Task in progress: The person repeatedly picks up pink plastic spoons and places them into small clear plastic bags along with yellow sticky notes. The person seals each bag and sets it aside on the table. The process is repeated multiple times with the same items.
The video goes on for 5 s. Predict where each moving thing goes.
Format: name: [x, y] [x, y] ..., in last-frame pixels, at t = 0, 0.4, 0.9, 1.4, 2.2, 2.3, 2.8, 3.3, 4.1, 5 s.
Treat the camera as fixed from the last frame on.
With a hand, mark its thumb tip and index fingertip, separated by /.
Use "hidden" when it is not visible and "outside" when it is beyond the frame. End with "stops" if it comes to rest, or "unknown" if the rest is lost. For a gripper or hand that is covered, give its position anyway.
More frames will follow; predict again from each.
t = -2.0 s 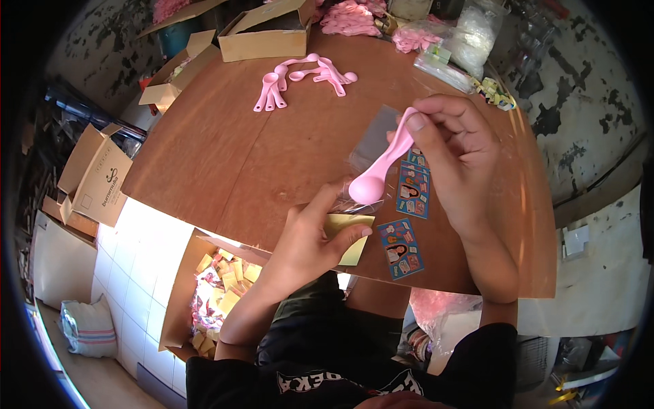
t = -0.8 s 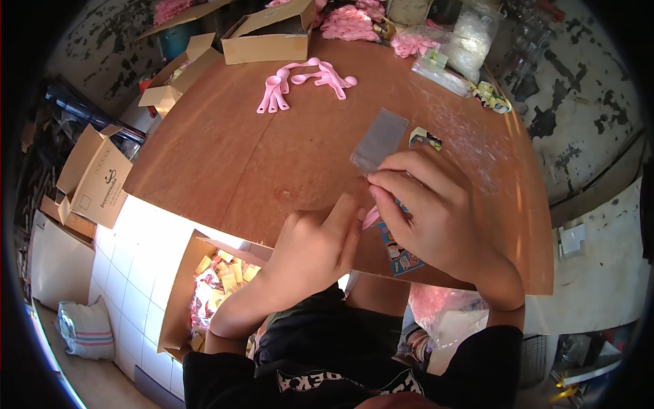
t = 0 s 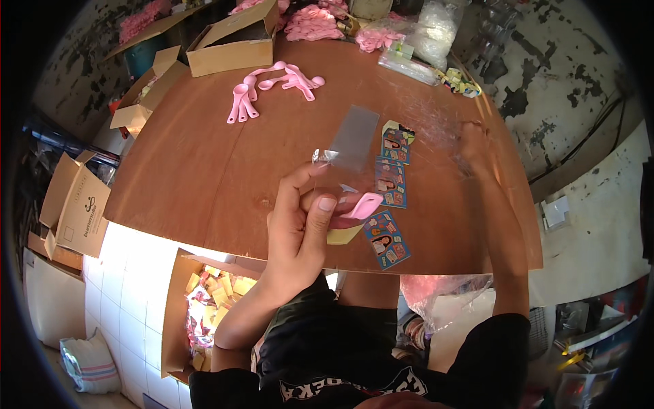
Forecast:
pink plastic measuring spoon set: [358, 210] [378, 197] [375, 178] [352, 191] [347, 200] [348, 201] [346, 205] [335, 220] [318, 243] hidden
small clear plastic bag: [347, 194] [373, 189] [362, 176] [340, 196] [337, 209] [338, 210] [336, 221] [325, 233] [308, 252] hidden
yellow-backed sticker card: [343, 234] [361, 226] [359, 193] [344, 219] [338, 233] [340, 233] [335, 235] [324, 246] [304, 264] hidden
left hand: [321, 195]/[320, 166] [353, 183]/[361, 179] [373, 210]/[357, 150] [345, 202]/[335, 168] [311, 194]/[316, 182] [311, 196]/[318, 186] [301, 204]/[315, 202] [318, 207]/[316, 203] [287, 267]/[290, 243] [316, 218]/[326, 207]
right hand: [460, 125]/[456, 118] [413, 160]/[400, 144] [385, 150]/[384, 145] [364, 184]/[357, 175] [364, 192]/[357, 183] [366, 194]/[358, 187] [368, 203]/[357, 202] [357, 208]/[357, 204] [366, 231]/[362, 206] [350, 158]/[352, 158]

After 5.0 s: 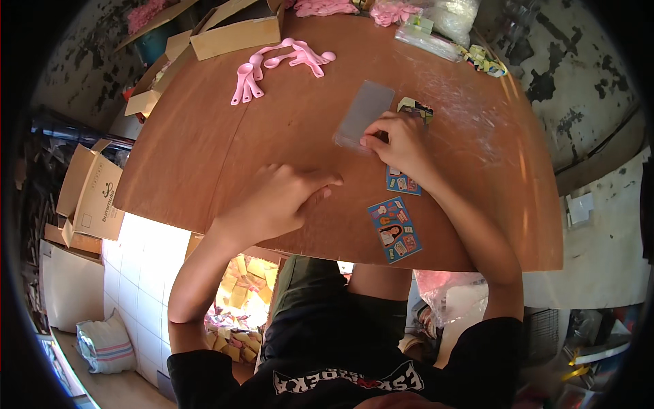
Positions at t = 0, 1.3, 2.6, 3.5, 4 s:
small clear plastic bag: [364, 116] [362, 129] [364, 126] [367, 200] [341, 220]
yellow-backed sticker card: [394, 230] [394, 230] [394, 230] [458, 160] [398, 169]
left hand: [325, 202]/[337, 190] [339, 129]/[346, 117] [369, 124]/[365, 109] [365, 186]/[371, 179] [360, 204]/[366, 198]
right hand: [369, 137]/[371, 136] [371, 126]/[374, 128] [399, 127]/[397, 117] [486, 179]/[490, 159] [429, 162]/[432, 143]

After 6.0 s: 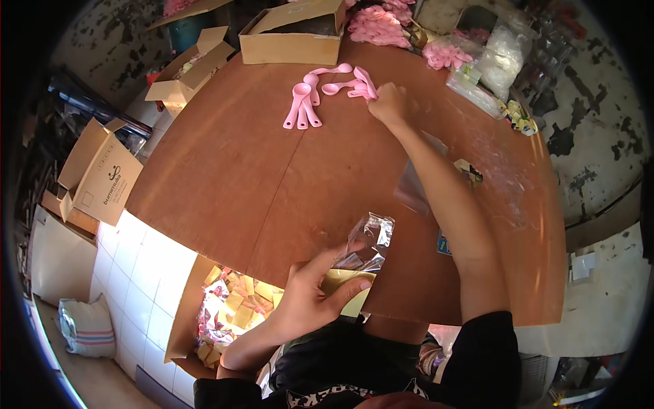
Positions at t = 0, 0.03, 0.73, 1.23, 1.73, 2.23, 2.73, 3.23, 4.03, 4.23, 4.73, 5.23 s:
small clear plastic bag: [360, 261] [360, 260] [402, 261] [412, 270] [421, 282] [429, 292] [431, 305] [422, 287] [443, 297] [441, 302] [464, 294] [431, 253]
yellow-backed sticker card: [348, 290] [348, 290] [393, 285] [402, 295] [412, 305] [414, 314] [409, 330] [411, 314] [430, 322] [431, 327] [456, 317] [424, 276]
pink plastic measuring spoon set: [366, 82] [365, 83] [469, 209] [486, 237] [457, 259] [429, 301] [429, 314] [428, 292] [446, 302] [447, 308] [467, 297] [440, 253]
left hand: [367, 284]/[361, 242] [367, 283]/[362, 241] [412, 276]/[408, 229] [422, 288]/[418, 233] [423, 273]/[429, 251] [420, 286]/[430, 261] [413, 304]/[435, 272] [408, 270]/[415, 242] [428, 286]/[438, 252] [423, 290]/[435, 255] [452, 284]/[451, 227] [436, 272]/[436, 221]
right hand: [371, 97]/[377, 96] [373, 96]/[379, 96] [517, 190]/[502, 174] [514, 222]/[500, 211] [471, 247]/[480, 224] [448, 271]/[452, 264] [510, 261]/[512, 256] [519, 178]/[519, 166] [540, 163]/[531, 155] [533, 172]/[527, 171] [482, 269]/[479, 250] [476, 235]/[466, 210]

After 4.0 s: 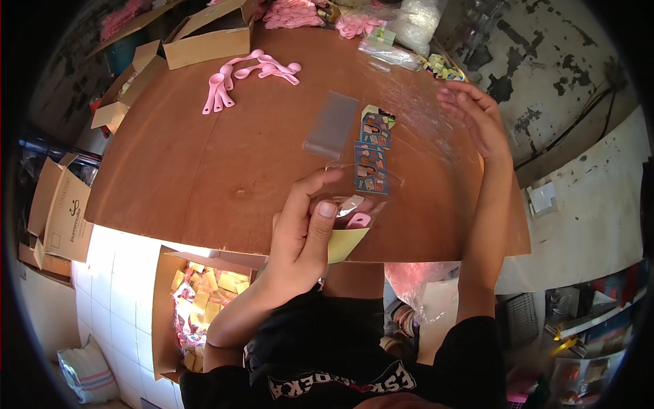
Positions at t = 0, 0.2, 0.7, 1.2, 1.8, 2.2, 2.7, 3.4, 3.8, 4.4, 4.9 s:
small clear plastic bag: [353, 217] [348, 218] [369, 205] [337, 182] [335, 197] [328, 202] [325, 209] [282, 277] hidden hidden hidden
yellow-backed sticker card: [344, 243] [343, 246] [364, 229] [335, 204] [333, 214] [326, 210] [324, 214] [278, 281] hidden hidden hidden
pink plastic measuring spoon set: [358, 222] [357, 224] [374, 208] [346, 180] [342, 181] [338, 178] [338, 182] [290, 260] hidden hidden hidden
left hand: [330, 205]/[337, 175] [321, 207]/[330, 174] [350, 195]/[339, 145] [348, 200]/[334, 151] [309, 171]/[314, 166] [301, 170]/[305, 161] [293, 179]/[308, 177] [267, 289]/[270, 240] [261, 329]/[266, 297] [297, 148]/[308, 134] [305, 156]/[311, 145]
right hand: [454, 92]/[445, 88] [457, 108]/[451, 109] [374, 172]/[370, 158] [357, 141]/[349, 127] [356, 173]/[349, 168] [355, 177]/[351, 167] [358, 189]/[348, 187] [342, 225]/[341, 212] [339, 141]/[344, 141] [336, 139]/[339, 141] [340, 124]/[342, 124]

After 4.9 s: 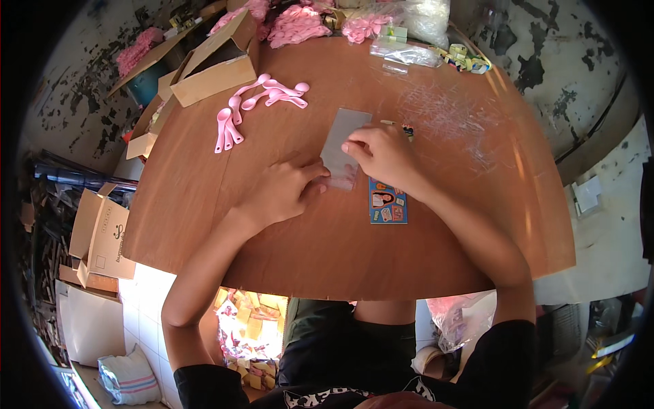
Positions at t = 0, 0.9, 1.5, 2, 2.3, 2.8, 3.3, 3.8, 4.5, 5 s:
small clear plastic bag: [395, 70] [381, 47] [300, 225] [269, 227] [270, 225] [317, 254] [326, 268] [318, 278] [286, 268] [266, 262]
yellow-backed sticker card: [388, 201] [388, 201] [395, 235] [400, 261] [408, 280] [356, 243] [343, 273] [338, 282] [305, 280] [284, 279]
left hand: [316, 188]/[322, 175] [324, 192]/[329, 177] [289, 190]/[309, 176] [268, 206]/[290, 197] [294, 226]/[311, 213] [352, 271]/[364, 263] [357, 266]/[365, 253] [351, 268]/[352, 238] [327, 244]/[336, 205] [298, 268]/[275, 219]
right hand: [350, 147]/[354, 146] [377, 49]/[379, 41] [344, 241]/[342, 206] [408, 306]/[403, 279] [438, 289]/[435, 280] [380, 227]/[370, 208] [359, 256]/[357, 244] [352, 269]/[348, 252] [334, 280]/[328, 253] [304, 210]/[299, 206]

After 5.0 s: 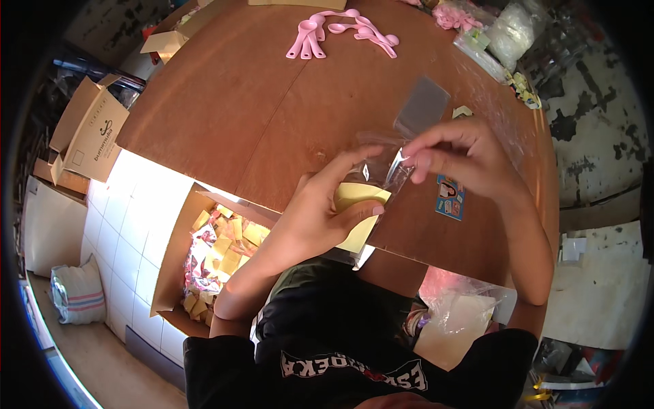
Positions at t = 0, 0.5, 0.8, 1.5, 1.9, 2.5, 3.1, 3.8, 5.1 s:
small clear plastic bag: [368, 189] [355, 177] [357, 177] [353, 172] [369, 173] [406, 195] [403, 201] [417, 229] [439, 208]
yellow-backed sticker card: [358, 215] [346, 210] [346, 209] [346, 207] [362, 206] [395, 225] [392, 220] [397, 252] [423, 245]
pink plastic measuring spoon set: [372, 29] [372, 29] [373, 28] [395, 40] [454, 162] [449, 185] [457, 169] [436, 219] [452, 213]
left hand: [383, 207]/[380, 147] [369, 202]/[358, 153] [368, 202]/[359, 150] [367, 195]/[356, 145] [384, 196]/[371, 141] [407, 190]/[413, 182] [414, 194]/[411, 180] [426, 191]/[432, 174] [415, 198]/[431, 154]
right hand: [416, 151]/[404, 145] [382, 43]/[388, 41] [374, 50]/[382, 48] [412, 48]/[410, 52] [485, 115]/[471, 124] [461, 151]/[451, 158] [475, 145]/[465, 145] [447, 183]/[456, 172] [520, 143]/[522, 138]

